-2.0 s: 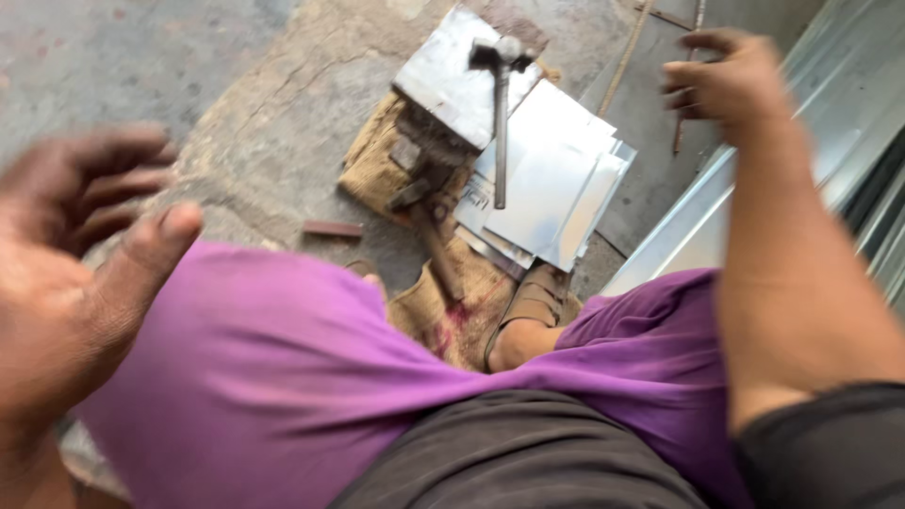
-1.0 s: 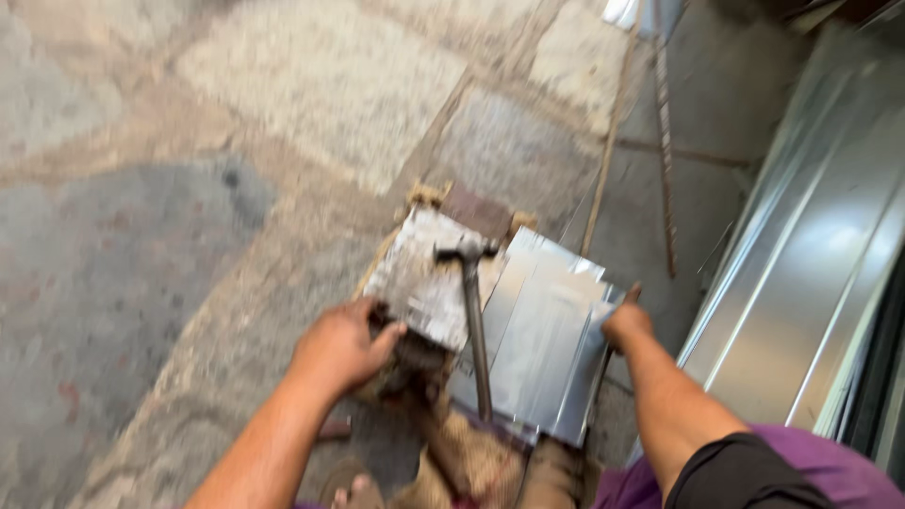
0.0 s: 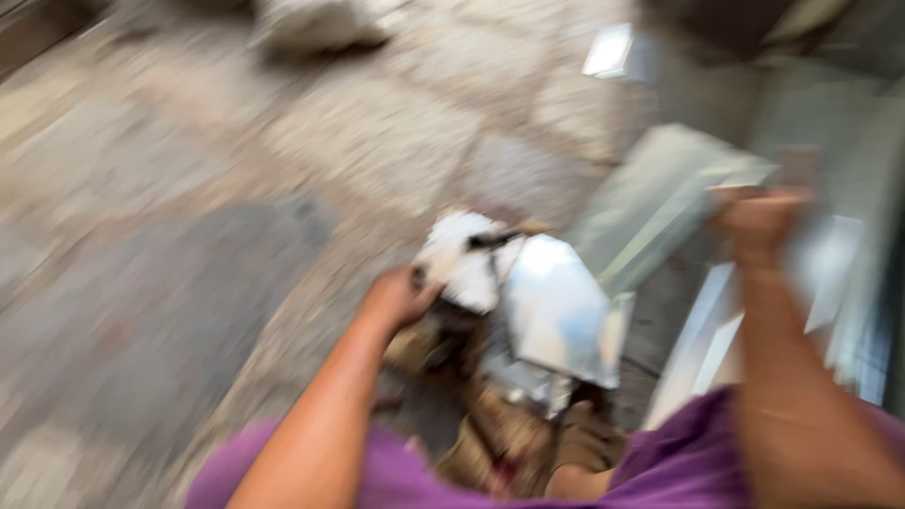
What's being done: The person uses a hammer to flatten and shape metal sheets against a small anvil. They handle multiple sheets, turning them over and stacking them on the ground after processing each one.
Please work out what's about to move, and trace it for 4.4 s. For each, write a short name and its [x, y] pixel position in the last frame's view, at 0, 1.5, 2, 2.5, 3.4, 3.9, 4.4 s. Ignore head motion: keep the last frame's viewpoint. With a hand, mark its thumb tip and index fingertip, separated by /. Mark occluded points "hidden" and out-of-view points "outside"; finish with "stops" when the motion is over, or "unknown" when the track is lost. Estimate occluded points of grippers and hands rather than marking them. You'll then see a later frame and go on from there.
ball-peen hammer: [496, 276] [496, 276] [496, 276] [496, 276] [569, 187] [530, 283] [526, 223]
ridged rectangular metal sheet: [658, 205] hidden [515, 263] [412, 253] [424, 248] [419, 245] [305, 326]
left hand: [443, 280]/[422, 265] [355, 255]/[358, 280] [456, 263]/[439, 274] [387, 262]/[356, 267] [406, 261]/[383, 265] [397, 256]/[378, 262] [275, 326]/[273, 330]

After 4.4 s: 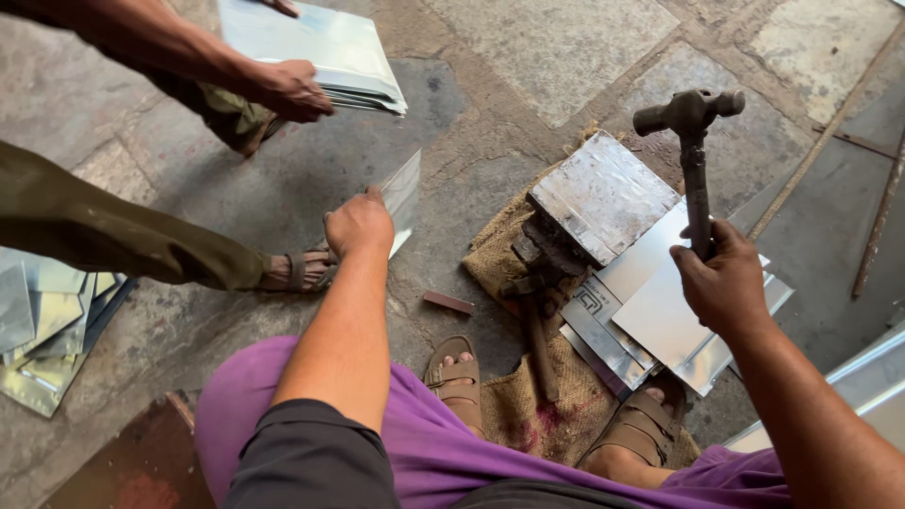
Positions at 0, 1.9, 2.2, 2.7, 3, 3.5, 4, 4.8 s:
ball-peen hammer: [693, 163] [729, 274] [756, 199] [668, 231] outside outside [718, 199] outside
ridged rectangular metal sheet: [396, 205] [572, 180] [573, 183] [569, 176] [571, 185] [576, 193] [567, 202] [562, 212]
left hand: [368, 196]/[366, 200] [554, 175]/[510, 176] [554, 176]/[509, 172] [551, 170]/[506, 170] [552, 175]/[508, 169] [556, 183]/[513, 172] [553, 186]/[508, 176] [543, 197]/[500, 186]
right hand: [673, 245]/[684, 239] [687, 267]/[695, 264] [730, 255]/[745, 249] [674, 288]/[678, 271] [862, 291]/[887, 289] [864, 247]/[882, 252] [716, 261]/[732, 245] [857, 265]/[879, 263]

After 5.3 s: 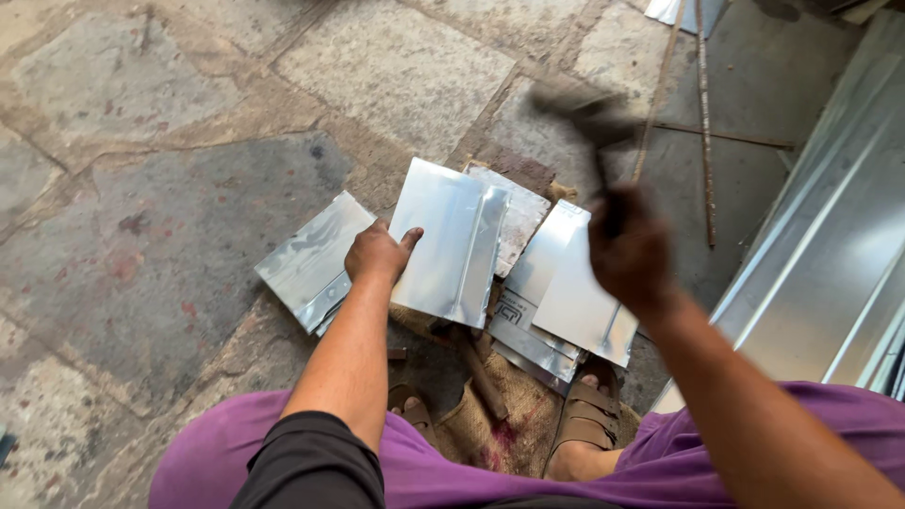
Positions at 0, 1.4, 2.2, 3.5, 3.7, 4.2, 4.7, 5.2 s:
ball-peen hammer: [598, 153] [765, 138] [637, 204] [540, 203] [557, 152] [523, 207] [522, 215] [612, 176]
ridged rectangular metal sheet: [447, 242] [435, 256] [440, 257] [437, 255] stops
left hand: [422, 234]/[388, 239] [413, 247]/[370, 241] [420, 258]/[391, 226] [427, 269]/[388, 227] stops
right hand: [599, 207]/[605, 200] [633, 181]/[647, 174] [566, 214]/[571, 196] [545, 236]/[548, 232] [571, 196]/[571, 202] [534, 232]/[542, 240] [532, 243]/[539, 244] [565, 213]/[564, 212]

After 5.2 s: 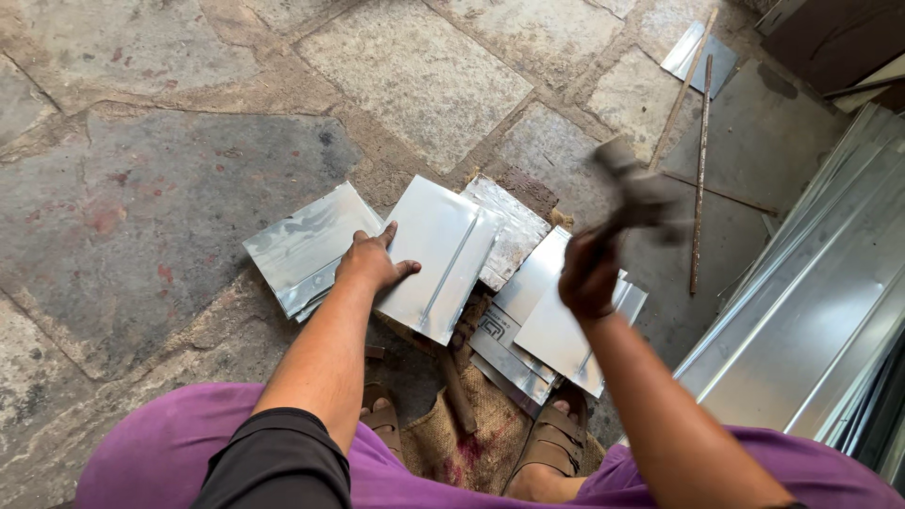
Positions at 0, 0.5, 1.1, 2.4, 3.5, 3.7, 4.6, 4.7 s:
ball-peen hammer: [624, 215] [757, 145] [725, 129] [740, 180] [678, 169] [532, 242] [593, 157] [626, 153]
right hand: [571, 243]/[570, 242] [657, 212]/[639, 214] [627, 203]/[619, 213] [617, 220]/[614, 222] [601, 222]/[604, 223] [537, 272]/[543, 270] [573, 202]/[577, 200] [585, 195]/[592, 194]

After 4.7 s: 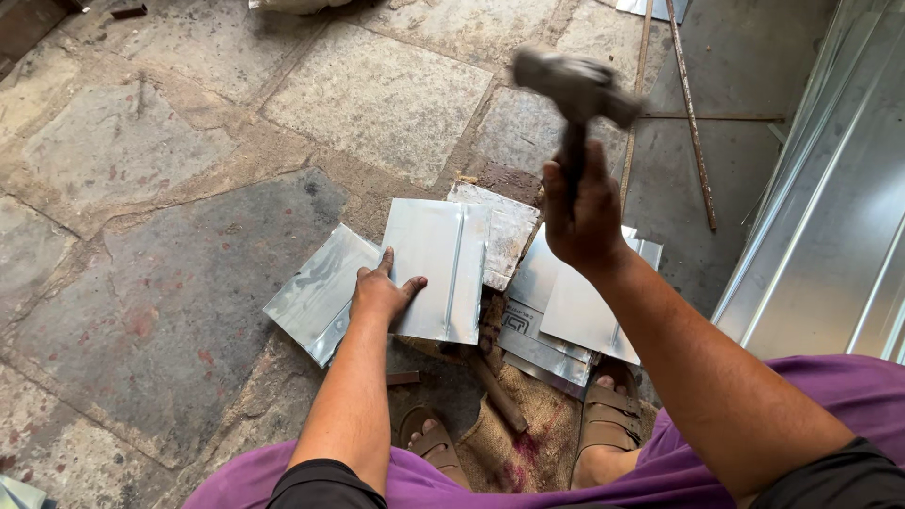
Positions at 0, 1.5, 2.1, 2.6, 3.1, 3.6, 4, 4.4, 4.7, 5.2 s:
ball-peen hammer: [574, 127] [506, 249] [506, 250] [528, 226] [574, 183] [554, 138] [512, 194] [516, 246] [534, 156] [517, 191]
right hand: [548, 178]/[555, 175] [518, 263]/[527, 264] [513, 272]/[524, 276] [523, 250]/[525, 241] [551, 216]/[563, 184] [544, 199]/[548, 197] [525, 231]/[524, 232] [521, 268]/[523, 262] [540, 209]/[545, 204] [528, 236]/[533, 232]

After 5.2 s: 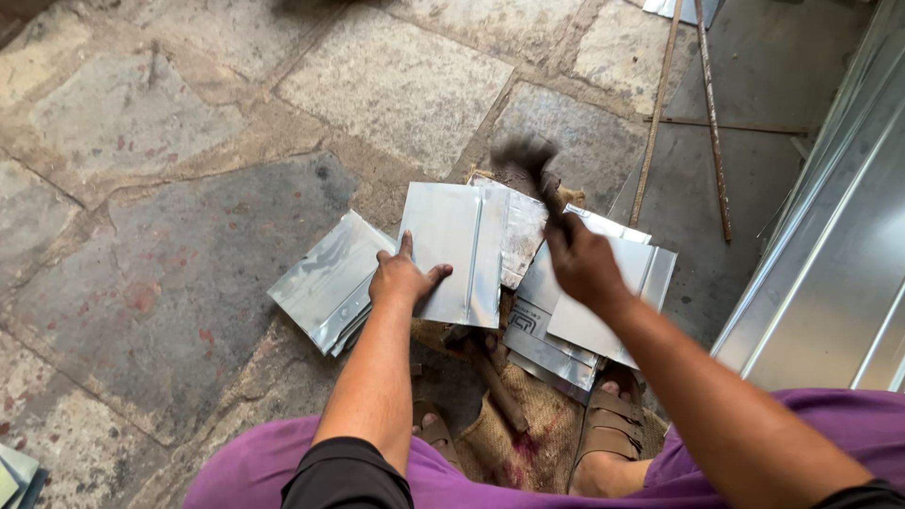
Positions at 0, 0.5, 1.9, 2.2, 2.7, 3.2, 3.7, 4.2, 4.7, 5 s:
ball-peen hammer: [540, 187] [537, 243] [586, 148] [531, 256] [608, 216] [641, 134] [574, 159] [546, 213] [522, 259] [612, 138]
left hand: [455, 273]/[403, 234] [454, 269]/[401, 232] [453, 265]/[399, 230] [454, 264]/[400, 231] [454, 262]/[400, 232] [452, 262]/[399, 232] [445, 258]/[395, 228] stops
right hand: [549, 233]/[553, 230] [544, 272]/[552, 285] [585, 211]/[581, 210] [541, 280]/[543, 283] [571, 242]/[572, 257] [614, 214]/[609, 215] [577, 219]/[581, 220] [555, 245]/[555, 252] [535, 286]/[546, 293] [589, 218]/[594, 215]

